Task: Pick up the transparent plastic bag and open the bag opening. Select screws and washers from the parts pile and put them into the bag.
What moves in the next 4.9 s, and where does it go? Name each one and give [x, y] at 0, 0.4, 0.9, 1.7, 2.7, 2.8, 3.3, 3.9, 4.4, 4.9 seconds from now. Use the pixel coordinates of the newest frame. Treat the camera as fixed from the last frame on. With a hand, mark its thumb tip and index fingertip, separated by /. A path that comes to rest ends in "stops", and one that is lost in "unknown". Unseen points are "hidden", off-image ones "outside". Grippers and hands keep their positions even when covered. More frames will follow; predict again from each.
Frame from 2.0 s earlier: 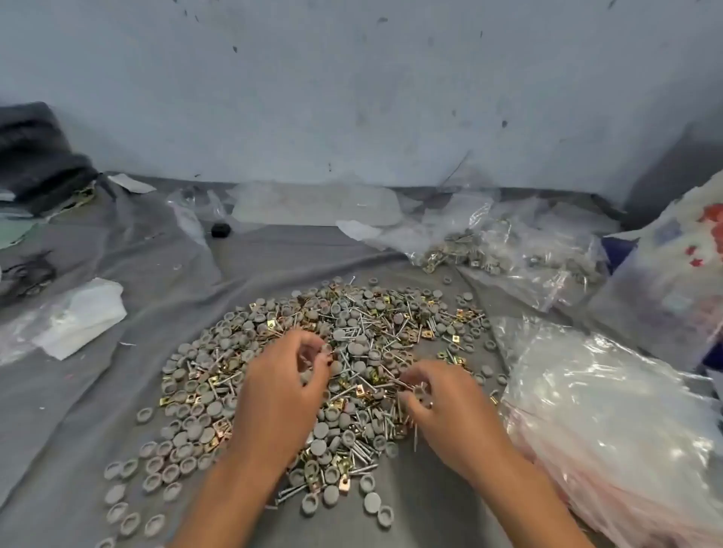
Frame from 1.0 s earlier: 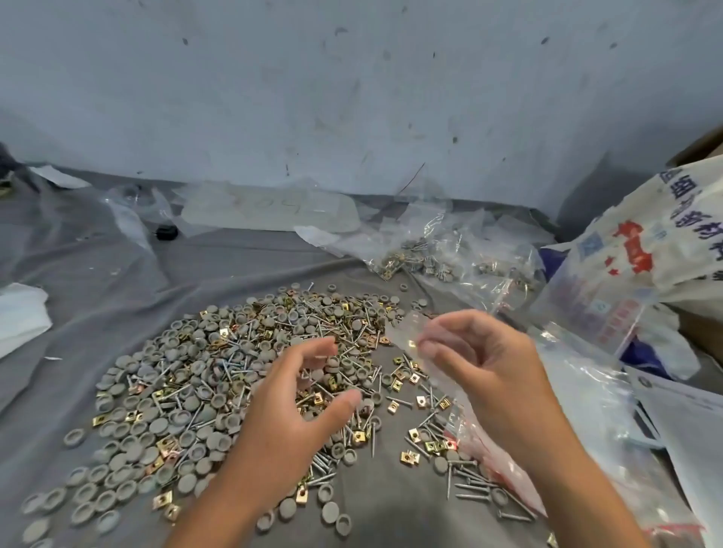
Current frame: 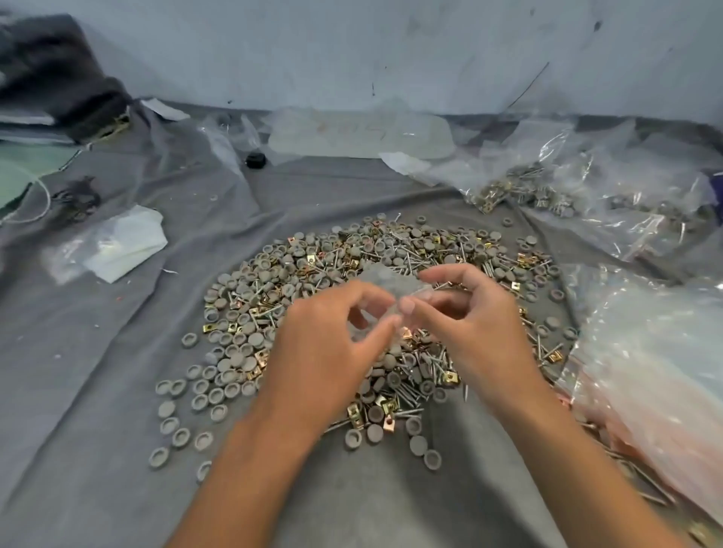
small clear zip bag: [390, 296] [383, 303] [374, 270] [343, 265] [383, 288] [385, 289] [364, 293] stops
silver screw: hidden hidden hidden hidden hidden hidden [395, 399] [402, 394] [400, 389] [415, 349]
left hand: [414, 317]/[401, 308] [362, 319]/[368, 307] [348, 294]/[366, 281] [322, 287]/[345, 280] [401, 326]/[391, 278] [398, 329]/[390, 278] [376, 320]/[367, 261] [375, 320]/[368, 262] [374, 320]/[367, 262] [375, 324]/[370, 267]
right hand: [399, 305]/[415, 276] [387, 333]/[408, 290] [392, 394]/[406, 387] [408, 371]/[407, 377] [391, 310]/[397, 319] [384, 309]/[390, 309] [401, 406]/[397, 380] [411, 389]/[412, 379] [403, 380]/[408, 381] [418, 357]/[410, 351]

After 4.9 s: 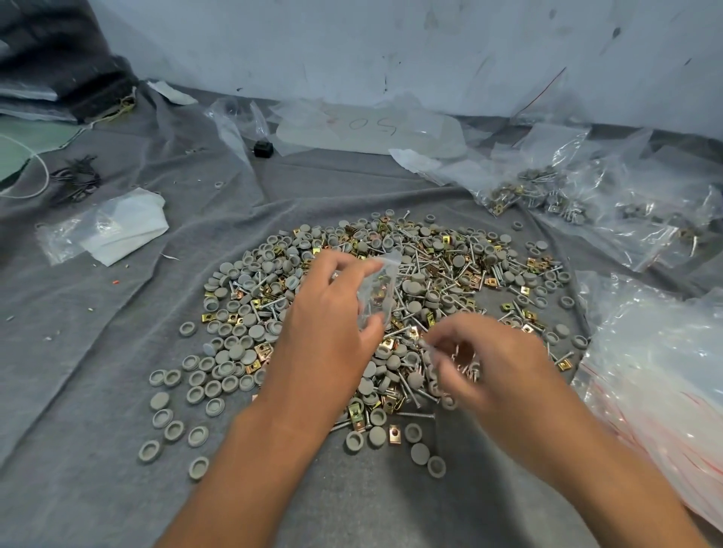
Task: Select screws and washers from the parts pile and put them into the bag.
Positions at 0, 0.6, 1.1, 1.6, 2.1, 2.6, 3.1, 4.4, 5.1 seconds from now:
small clear zip bag: [380, 289] [396, 289] [386, 287] [385, 286] [387, 289] [384, 291] [376, 292] [390, 291] [384, 292]
silver screw: [427, 346] [398, 314] hidden hidden hidden hidden hidden hidden hidden
silver screw: [417, 415] [417, 415] [417, 415] [406, 388] [395, 299] hidden hidden hidden hidden
grey plastic cap washer: [437, 467] [437, 467] [437, 467] [437, 467] [437, 467] [437, 467] hidden [396, 303] hidden
left hand: [385, 318]/[382, 258] [407, 327]/[407, 273] [394, 318]/[394, 262] [393, 316]/[391, 259] [402, 324]/[399, 266] [395, 314]/[390, 257] [386, 317]/[382, 256] [398, 326]/[397, 270] [392, 312]/[389, 254]
right hand: [429, 354]/[421, 348] [391, 318]/[411, 298] [415, 410]/[415, 383] [403, 385]/[408, 374] [398, 303]/[399, 288] [404, 329]/[408, 323] [423, 435]/[419, 415] [391, 316]/[402, 285] [393, 450]/[396, 428]

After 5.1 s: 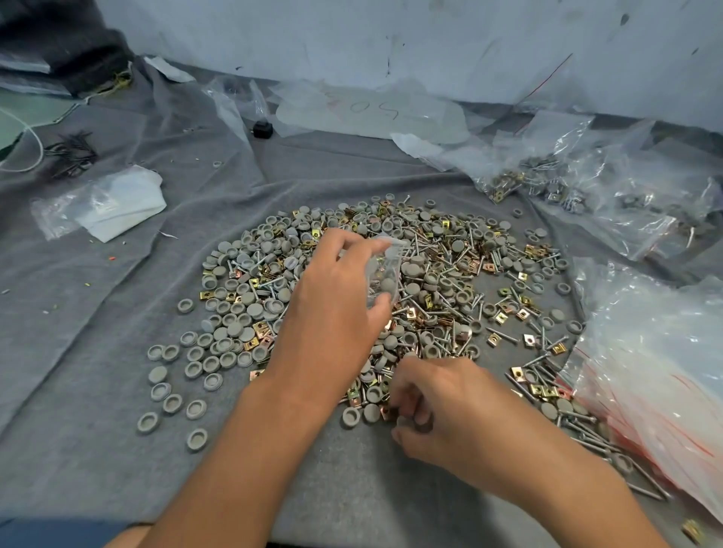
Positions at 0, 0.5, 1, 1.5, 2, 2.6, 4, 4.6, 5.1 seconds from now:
grey plastic cap washer: hidden hidden [381, 479] [401, 287] hidden hidden hidden hidden hidden
brass clip nut: hidden hidden hidden hidden hidden hidden hidden [388, 385] [423, 313]
right hand: [389, 425]/[392, 403] [372, 404]/[369, 401] [370, 456]/[356, 428] [401, 290]/[404, 274] [382, 364]/[388, 350] [361, 421]/[329, 404] [373, 406]/[394, 383] [389, 390]/[384, 388] [431, 319]/[428, 320]

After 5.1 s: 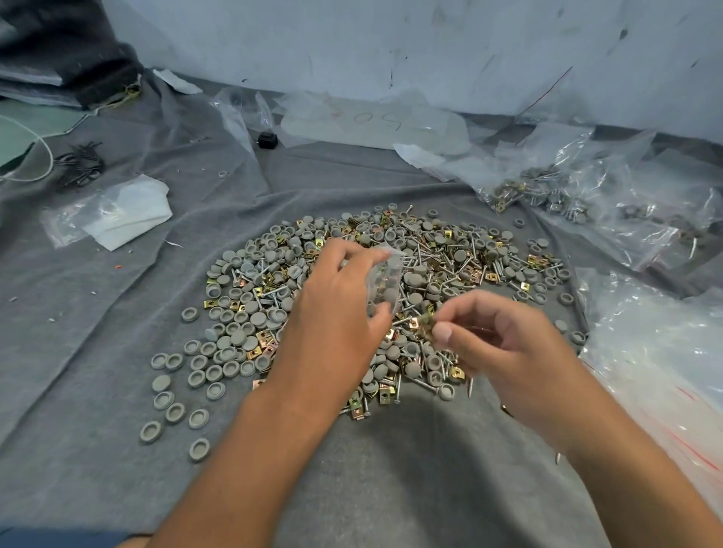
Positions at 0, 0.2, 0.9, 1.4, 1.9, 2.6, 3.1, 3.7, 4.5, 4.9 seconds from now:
small clear zip bag: [385, 279] [396, 285] [396, 287] [334, 227] [369, 296] [375, 293] [374, 285] stops
brass clip nut: [426, 323] [424, 276] hidden hidden hidden hidden hidden hidden hidden hidden
brass clip nut: [456, 373] [456, 373] [458, 371] [459, 370] [451, 336] hidden hidden hidden hidden hidden
brass clip nut: hidden hidden hidden hidden hidden hidden [410, 388] [415, 403] [398, 400] [397, 400]
left hand: [392, 304]/[391, 245] [405, 315]/[403, 255] [407, 308]/[402, 251] [306, 222]/[317, 188] [381, 318]/[382, 264] [388, 310]/[386, 257] [391, 300]/[390, 247] stops
right hand: [433, 330]/[431, 331] [428, 284]/[426, 287] [396, 294]/[405, 294] [445, 383]/[445, 352] [451, 332]/[442, 333] [377, 412]/[387, 388] [387, 385]/[375, 366] [408, 404]/[404, 395] [423, 398]/[411, 385] [402, 401]/[392, 390]

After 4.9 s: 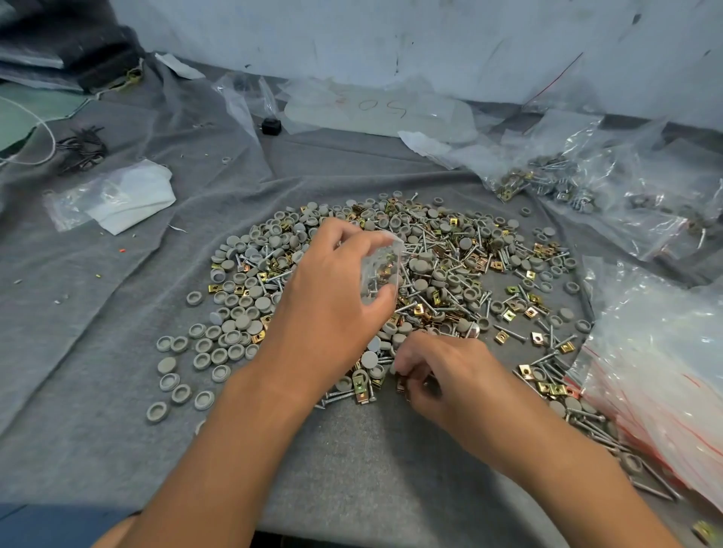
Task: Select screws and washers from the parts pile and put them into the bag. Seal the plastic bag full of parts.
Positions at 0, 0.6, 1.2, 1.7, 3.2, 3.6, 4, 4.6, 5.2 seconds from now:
small clear zip bag: [381, 268] [384, 271] [390, 279] [383, 265] [401, 276] [411, 277] [412, 291] [418, 290] [467, 285]
left hand: [398, 284]/[396, 232] [396, 288]/[398, 235] [410, 292]/[412, 250] [398, 281]/[396, 232] [415, 292]/[418, 243] [430, 256]/[430, 225] [445, 254]/[400, 209] [445, 250]/[405, 206] [446, 255]/[407, 210]
right hand: [407, 385]/[397, 374] [407, 357]/[400, 352] [399, 269]/[406, 252] [348, 391]/[357, 365] [409, 284]/[418, 268] [463, 230]/[453, 225] [470, 245]/[457, 263] [466, 257]/[451, 257] [517, 243]/[502, 249]

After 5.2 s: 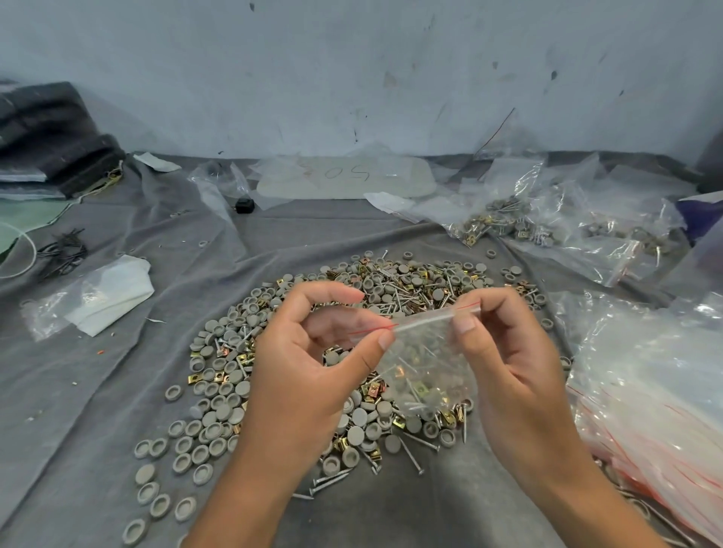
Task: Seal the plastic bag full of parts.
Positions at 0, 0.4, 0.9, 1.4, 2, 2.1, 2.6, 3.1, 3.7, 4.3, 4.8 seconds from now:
small clear zip bag: [423, 359] [404, 370] [402, 365] [407, 375] [405, 382] [405, 381] [409, 378] [404, 382] [406, 380] [510, 177] [524, 200]
left hand: [400, 333]/[359, 293] [389, 328]/[339, 301] [367, 319]/[330, 307] [387, 331]/[354, 311] [400, 339]/[364, 311] [399, 338]/[359, 310] [396, 338]/[351, 300] [396, 338]/[351, 323] [390, 335]/[340, 319] [348, 309]/[315, 269] [348, 306]/[320, 273]
right hand: [460, 314]/[449, 321] [430, 324]/[422, 326] [434, 331]/[429, 318] [432, 334]/[424, 327] [418, 342]/[414, 344] [421, 344]/[414, 333] [421, 340]/[414, 340] [414, 342]/[409, 347] [411, 338]/[408, 342] [534, 123]/[529, 133] [668, 404]/[665, 403]

